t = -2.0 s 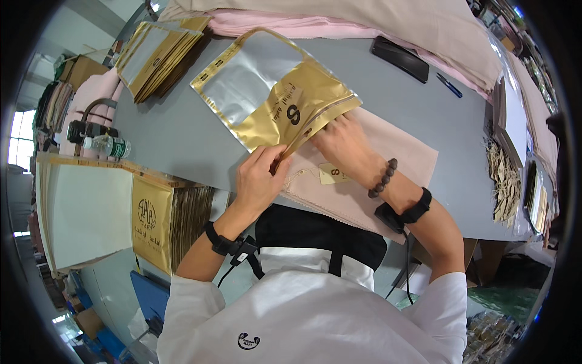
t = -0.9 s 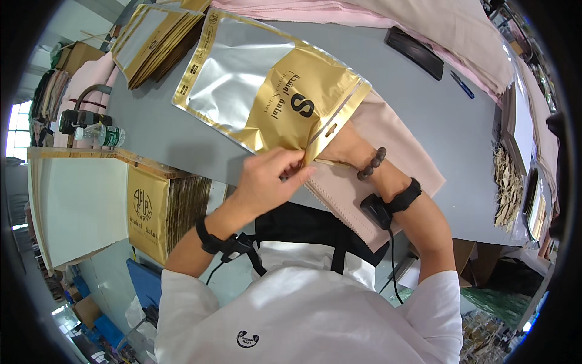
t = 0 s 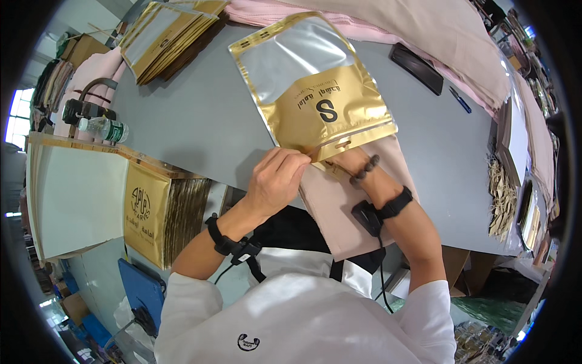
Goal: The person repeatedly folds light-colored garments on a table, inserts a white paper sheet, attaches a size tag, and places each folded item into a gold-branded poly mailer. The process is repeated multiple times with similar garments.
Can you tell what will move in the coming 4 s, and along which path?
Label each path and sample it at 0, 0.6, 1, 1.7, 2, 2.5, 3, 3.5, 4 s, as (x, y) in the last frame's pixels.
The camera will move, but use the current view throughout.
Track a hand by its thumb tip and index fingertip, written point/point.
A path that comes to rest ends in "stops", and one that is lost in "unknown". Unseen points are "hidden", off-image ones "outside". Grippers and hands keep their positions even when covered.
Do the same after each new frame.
gold poly mailer with clear window: (312, 89) (287, 98) (286, 96) (294, 101) (293, 104) (296, 106) (298, 98) (302, 88) (301, 94)
folded pale pink garment with tag: (350, 187) (344, 179) (341, 177) (337, 180) (340, 179) (341, 175) (331, 170) (332, 162) (313, 127)
left hand: (304, 164)/(305, 158) (283, 142)/(276, 119) (295, 158)/(303, 129) (301, 171)/(308, 138) (320, 188)/(332, 152) (328, 161)/(331, 122) (278, 205)/(279, 197) (316, 207)/(310, 189) (317, 190)/(314, 176)
right hand: (302, 137)/(297, 121) (291, 136)/(287, 117) (312, 138)/(311, 112) (318, 143)/(321, 115) (318, 142)/(319, 116) (351, 247)/(354, 211) (360, 225)/(348, 214) (357, 219)/(345, 194) (344, 185)/(330, 161)

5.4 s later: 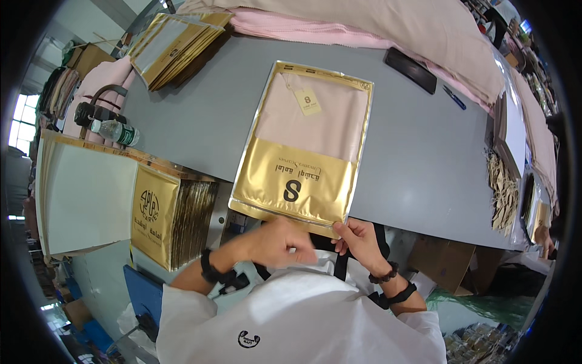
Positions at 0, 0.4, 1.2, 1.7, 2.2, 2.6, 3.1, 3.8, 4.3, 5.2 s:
gold poly mailer with clear window: (305, 146) (298, 147) (306, 150) (335, 136) (222, 162) (154, 218) (151, 201) stops
folded pale pink garment with tag: (307, 136) (302, 140) (308, 143) (332, 125) hidden hidden hidden hidden hidden hidden
pale pink garment: (400, 20) (400, 20) (400, 20) (400, 20) (400, 20) (400, 20) (400, 20) outside (419, 0) (427, 1)
left hand: (309, 261)/(306, 259) (299, 222)/(301, 215) (249, 198)/(255, 194) (260, 197)/(276, 202) (219, 195)/(227, 197) (162, 224)/(169, 222) (158, 182)/(170, 183) (344, 56)/(343, 64) (396, 46)/(395, 42) (400, 22)/(396, 27)
right hand: (335, 223)/(331, 234) (312, 232)/(311, 245) (352, 222)/(347, 231) (384, 207)/(385, 187) (346, 231)/(345, 215) (351, 220)/(348, 212) (403, 110)/(405, 109) (420, 53)/(424, 51) (442, 37)/(444, 41) (437, 42)/(434, 35)

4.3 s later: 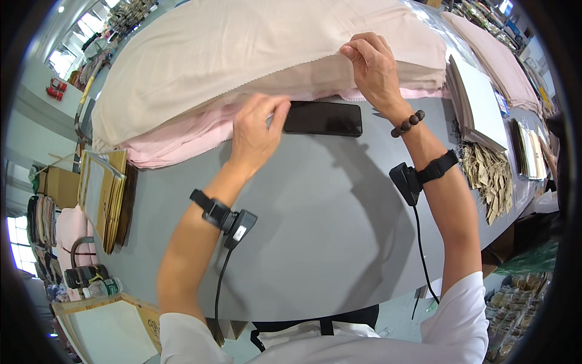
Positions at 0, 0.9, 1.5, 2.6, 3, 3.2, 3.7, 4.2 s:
pale pink garment: (264, 41) (281, 27) (267, 30) (215, 130) (244, 124) (297, 113) outside hidden
left hand: (287, 105)/(284, 99) (279, 67)/(282, 71) (163, 66)/(168, 61) (187, 146)/(191, 134) (242, 171)/(249, 151) (197, 166)/(195, 148) (24, 215)/(20, 192) unknown
right hand: (343, 49)/(348, 51) (340, 57)/(333, 50) (479, 84)/(478, 67) (368, 169)/(321, 136) (302, 151)/(271, 132) (523, 107)/(531, 70) unknown

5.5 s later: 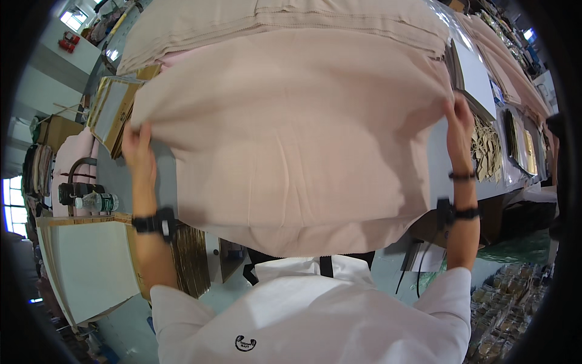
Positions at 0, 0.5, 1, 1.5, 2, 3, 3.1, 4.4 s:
pale pink garment: (296, 146) (300, 180) (308, 132) (308, 172) (308, 173) (308, 173) (308, 173) (272, 172)
white paper sheet: hidden hidden (475, 77) (475, 77) (476, 78) (380, 72) (307, 118) (199, 151)
left hand: (148, 125)/(147, 120) (178, 156)/(172, 148) (167, 77)/(160, 74) (184, 211)/(178, 205) (184, 209)/(176, 193) (190, 173)/(204, 171) (204, 164)/(222, 167) (214, 177)/(215, 160)
right hand: (442, 105)/(440, 103) (414, 136)/(420, 128) (431, 55)/(434, 53) (428, 194)/(429, 191) (466, 87)/(473, 86) (414, 149)/(405, 144) (380, 184)/(370, 181) (287, 187)/(280, 174)

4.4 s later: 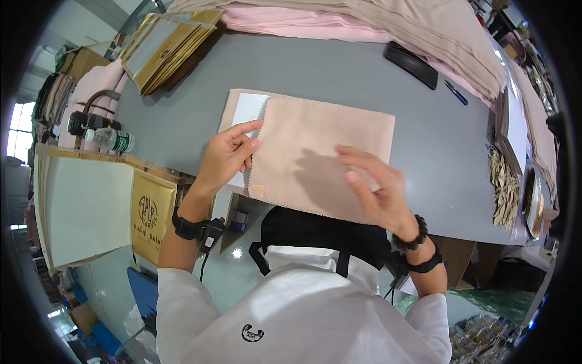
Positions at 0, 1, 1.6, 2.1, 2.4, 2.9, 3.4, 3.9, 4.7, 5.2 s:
pale pink garment: (314, 155) (292, 149) (367, 155) stops
cream size tag with string: hidden hidden hidden (506, 175) (507, 177) (488, 134) (404, 166) stops
left hand: (257, 143)/(261, 125) (226, 149)/(227, 122) (309, 160)/(305, 126) unknown
right hand: (345, 176)/(340, 161) (356, 143)/(360, 121) (497, 178)/(502, 172) (504, 179)/(510, 173) (505, 177)/(507, 177) (492, 141)/(489, 138) (414, 173)/(419, 160) (420, 141)/(421, 128) (483, 146)/(484, 147) (476, 142)/(473, 137)

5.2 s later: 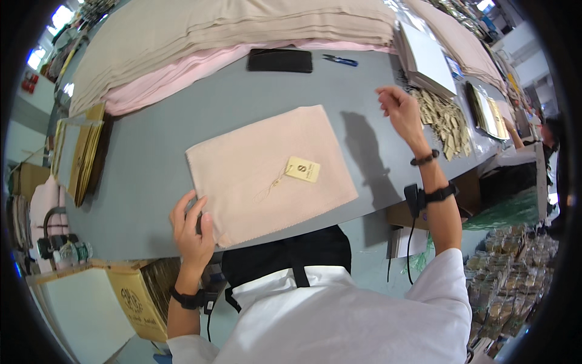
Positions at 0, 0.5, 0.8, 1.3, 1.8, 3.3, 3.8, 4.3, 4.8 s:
cream size tag with string: (303, 169) (303, 169) (303, 169) (303, 169) (298, 176) (268, 199) stops
small safety pin: (376, 90) (255, 209) (255, 208) (256, 208) (247, 205) (227, 232) (225, 230) (227, 233) hidden
left hand: (206, 214)/(205, 199) (253, 215)/(254, 210) (253, 214)/(254, 213) (254, 215)/(253, 213) (241, 209)/(239, 208) (223, 232)/(219, 231) (221, 233)/(223, 231) (224, 235)/(228, 234) (131, 198)/(130, 195)
right hand: (381, 96)/(377, 94) (261, 213)/(259, 208) (263, 212)/(261, 207) (263, 216)/(263, 211) (264, 201)/(266, 197) (241, 230)/(237, 231) (232, 235)/(227, 226) (231, 233)/(225, 227) (237, 237)/(226, 235)

